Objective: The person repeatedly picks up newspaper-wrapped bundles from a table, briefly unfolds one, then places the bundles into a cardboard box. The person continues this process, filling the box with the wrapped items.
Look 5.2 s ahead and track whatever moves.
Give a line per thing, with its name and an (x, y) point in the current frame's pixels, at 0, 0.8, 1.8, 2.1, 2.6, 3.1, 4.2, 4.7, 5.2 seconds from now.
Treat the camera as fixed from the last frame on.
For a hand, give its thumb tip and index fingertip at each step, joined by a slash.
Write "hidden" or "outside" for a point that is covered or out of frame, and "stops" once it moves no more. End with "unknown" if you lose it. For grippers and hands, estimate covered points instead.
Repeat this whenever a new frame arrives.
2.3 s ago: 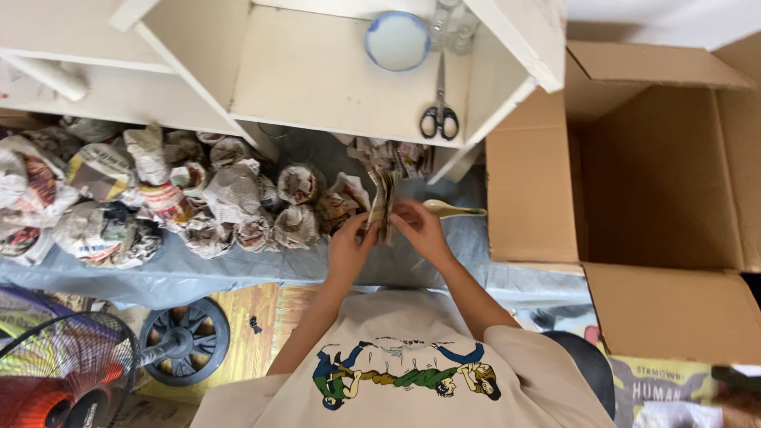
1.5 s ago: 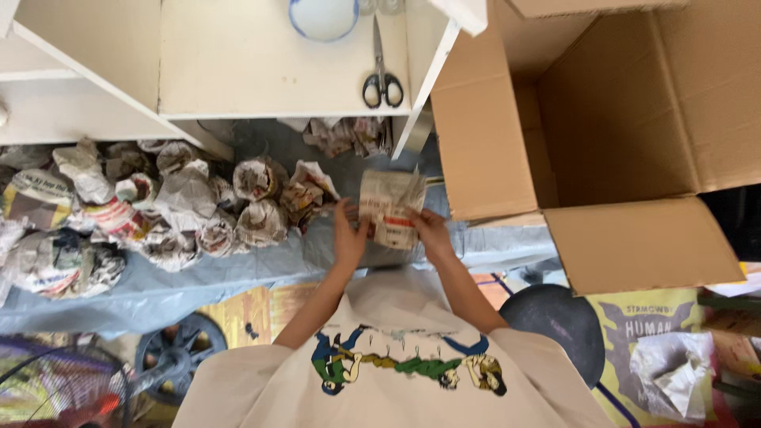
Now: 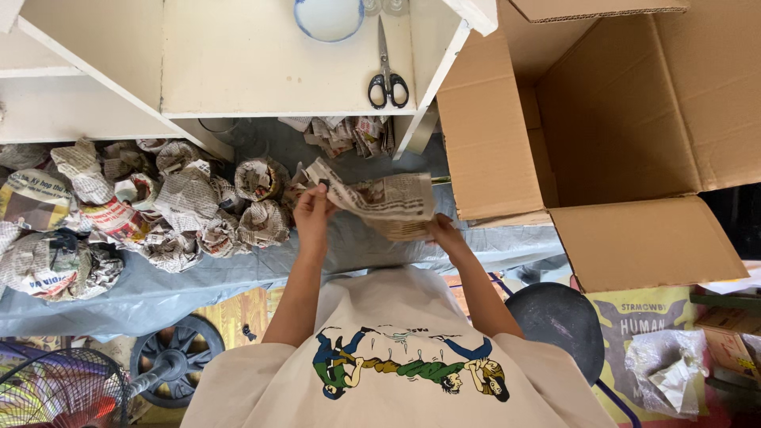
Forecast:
newspaper sheet: (380, 202) (385, 181) (389, 218) (396, 212) (407, 207) (403, 203) stops
cream ceramic spoon: (440, 181) hidden (378, 215) (379, 214) hidden hidden hidden hidden hidden
left hand: (322, 189)/(329, 192) (339, 178)/(349, 173) (343, 242)/(338, 241) (352, 230)/(361, 228) (388, 228)/(389, 213) (388, 238)/(393, 221) (381, 230)/(383, 215) (394, 218)/(393, 203) (393, 235)/(393, 216)
right hand: (424, 223)/(425, 221) (431, 224)/(432, 211) (392, 223)/(391, 209) (389, 228)/(392, 209) (443, 236)/(449, 234) (402, 240)/(400, 222) (420, 231)/(446, 223) (399, 238)/(404, 222) (393, 231)/(398, 228)

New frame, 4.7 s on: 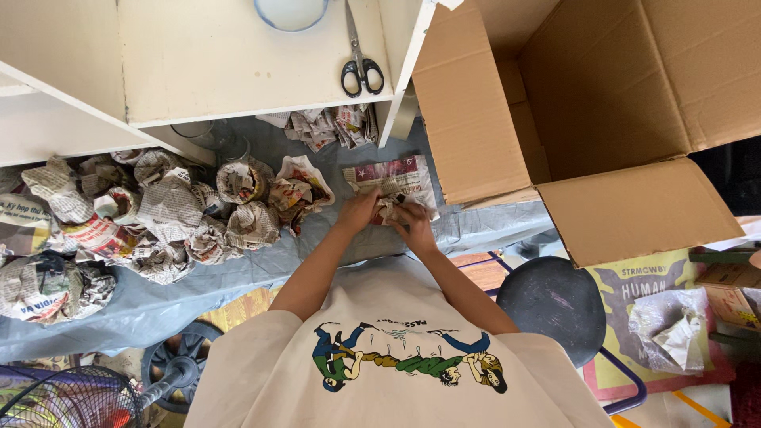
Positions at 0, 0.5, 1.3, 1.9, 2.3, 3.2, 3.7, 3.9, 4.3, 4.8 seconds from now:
newspaper sheet: (390, 187) (389, 186) (394, 190) (354, 194) (582, 70) hidden hidden hidden hidden hidden
newspaper bundle with red-orange print: (301, 191) (301, 191) (301, 191) (301, 191) (301, 191) (301, 191) (284, 176) (284, 169) (319, 167) (431, 141)
left hand: (383, 202)/(381, 186) (383, 219)/(381, 200) (393, 182)/(387, 174) (378, 208)/(381, 181) (558, 91)/(564, 69) (451, 161)/(447, 136) (313, 211)/(287, 188) (297, 183)/(280, 164) (329, 196)/(330, 184) (404, 177)/(412, 160)
right hand: (390, 221)/(394, 204) (383, 215)/(388, 211) (386, 219)/(392, 182) (385, 242)/(389, 199) (585, 118)/(596, 55) (413, 154)/(407, 142) (486, 74)/(480, 61) (491, 82)/(487, 72) (497, 106)/(482, 86) (444, 160)/(422, 124)

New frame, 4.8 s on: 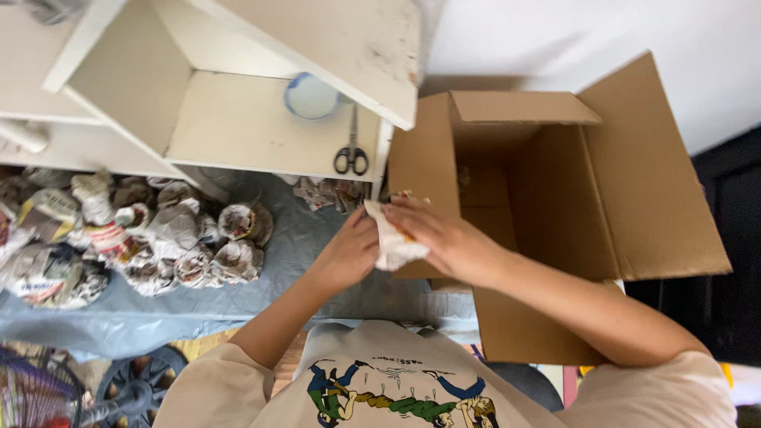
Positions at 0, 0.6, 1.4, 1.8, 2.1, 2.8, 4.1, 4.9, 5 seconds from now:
newspaper bundle with red-orange print: (396, 232) (497, 189) (443, 190) hidden hidden hidden hidden (459, 181) (459, 181)
round newspaper bundle: (238, 262) (238, 262) (238, 262) (238, 262) (238, 262) (238, 262) (474, 241) (489, 170) (489, 170)
left hand: (383, 257)/(391, 243) (464, 278)/(462, 259) (456, 291)/(457, 273) (459, 275)/(461, 245) (432, 264)/(435, 237) (261, 272)/(256, 272) (423, 270)/(428, 228) (474, 300)/(457, 292) (476, 299)/(459, 292)
right hand: (412, 250)/(395, 216) (489, 183)/(486, 183) (443, 186)/(447, 175) (440, 175)/(439, 165) (474, 161)/(472, 155) (303, 269)/(323, 249) (510, 236)/(499, 220) (482, 169)/(494, 164) (483, 166)/(494, 164)

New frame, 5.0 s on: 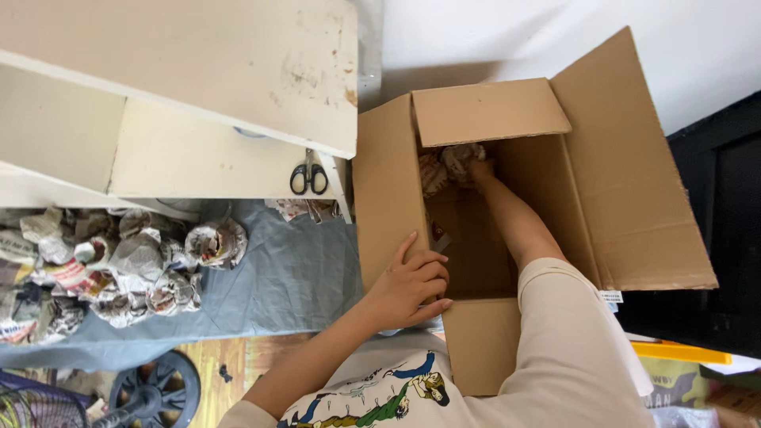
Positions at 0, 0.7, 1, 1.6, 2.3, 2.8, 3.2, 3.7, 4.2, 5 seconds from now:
cylindrical newspaper bundle: (215, 244) (215, 244) (215, 244) (215, 244) (232, 238) (289, 252) (350, 283) (506, 214) (470, 203) (475, 187)
left hand: (450, 305)/(434, 297) (451, 295)/(444, 282) (405, 292)/(408, 281) (235, 255)/(238, 247) (244, 233)/(259, 230) (308, 262)/(277, 243) (356, 320)/(326, 225) (504, 204)/(494, 203) (490, 190)/(473, 180) (479, 184)/(466, 171)
right hand: (463, 150)/(475, 146) (465, 143)/(475, 153) (478, 161)/(496, 152) (292, 283)/(288, 257) (222, 226)/(245, 203) (312, 248)/(324, 225) (386, 316)/(441, 239) (521, 216)/(510, 201) (469, 195)/(464, 196) (473, 187)/(482, 175)

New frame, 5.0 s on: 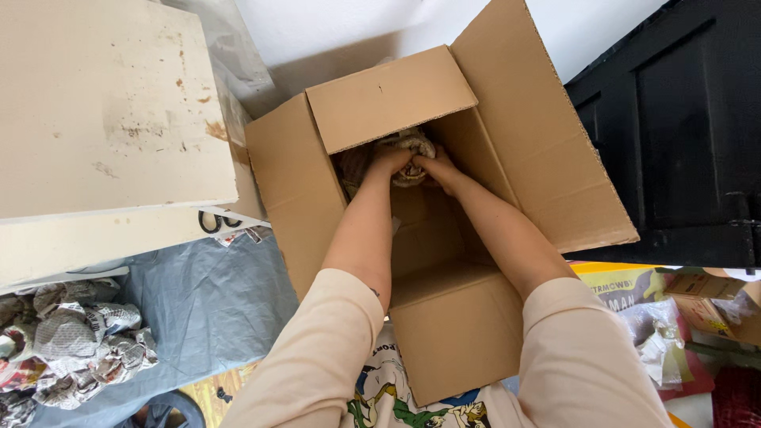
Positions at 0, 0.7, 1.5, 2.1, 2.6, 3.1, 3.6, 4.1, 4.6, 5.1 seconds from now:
round newspaper bundle: (392, 140) (392, 140) (392, 140) (392, 140) (392, 140) (387, 148) (376, 131) (384, 128) (390, 142) (390, 142)
cylindrical newspaper bundle: (405, 160) (405, 190) (390, 185) (391, 184) (389, 195) (388, 201) stops
left hand: (415, 151)/(400, 140) (410, 189)/(402, 180) (372, 191)/(380, 179) (375, 186)/(381, 177) (374, 183)/(379, 175) (368, 181)/(374, 173) (367, 176)/(374, 171) (364, 170)/(369, 159) (339, 207)/(326, 182) (246, 288)/(251, 272)
right hand: (409, 156)/(417, 140) (400, 179)/(395, 190) (386, 174)/(388, 181) (396, 153)/(386, 158) (385, 167)/(384, 170) (381, 132)/(373, 143) (386, 119)/(402, 101) (381, 125)/(413, 88) (397, 133)/(400, 113) (261, 307)/(251, 280)

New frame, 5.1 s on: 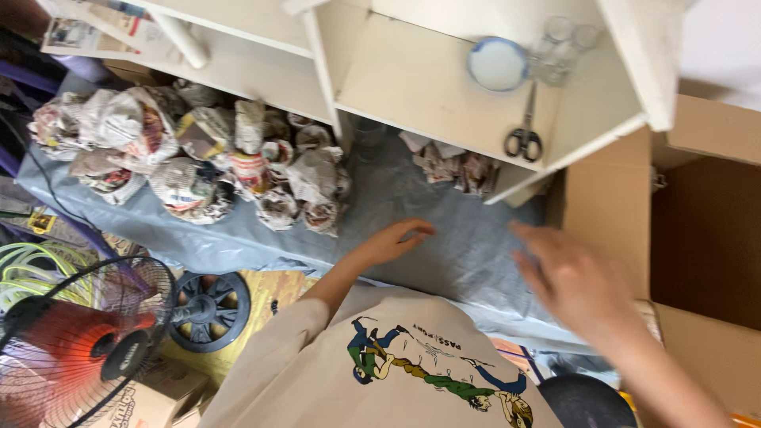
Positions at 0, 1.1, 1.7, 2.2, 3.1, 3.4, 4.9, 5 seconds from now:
grey text-covered newspaper bundle: (314, 175) (324, 171) (552, 267) outside (576, 288) (580, 289) hidden hidden
left hand: (421, 239)/(431, 229) (316, 176)/(318, 171) (480, 242)/(499, 220) (614, 289)/(626, 239) (593, 293)/(597, 230) (607, 288)/(610, 231) (319, 207)/(315, 209) (319, 209)/(317, 211)
right hand: (519, 260)/(517, 233) (333, 174)/(354, 152) (511, 270)/(566, 238) (710, 294)/outside (555, 290)/(551, 273) (554, 288)/(540, 266) (330, 209)/(337, 206) (331, 209)/(336, 206)

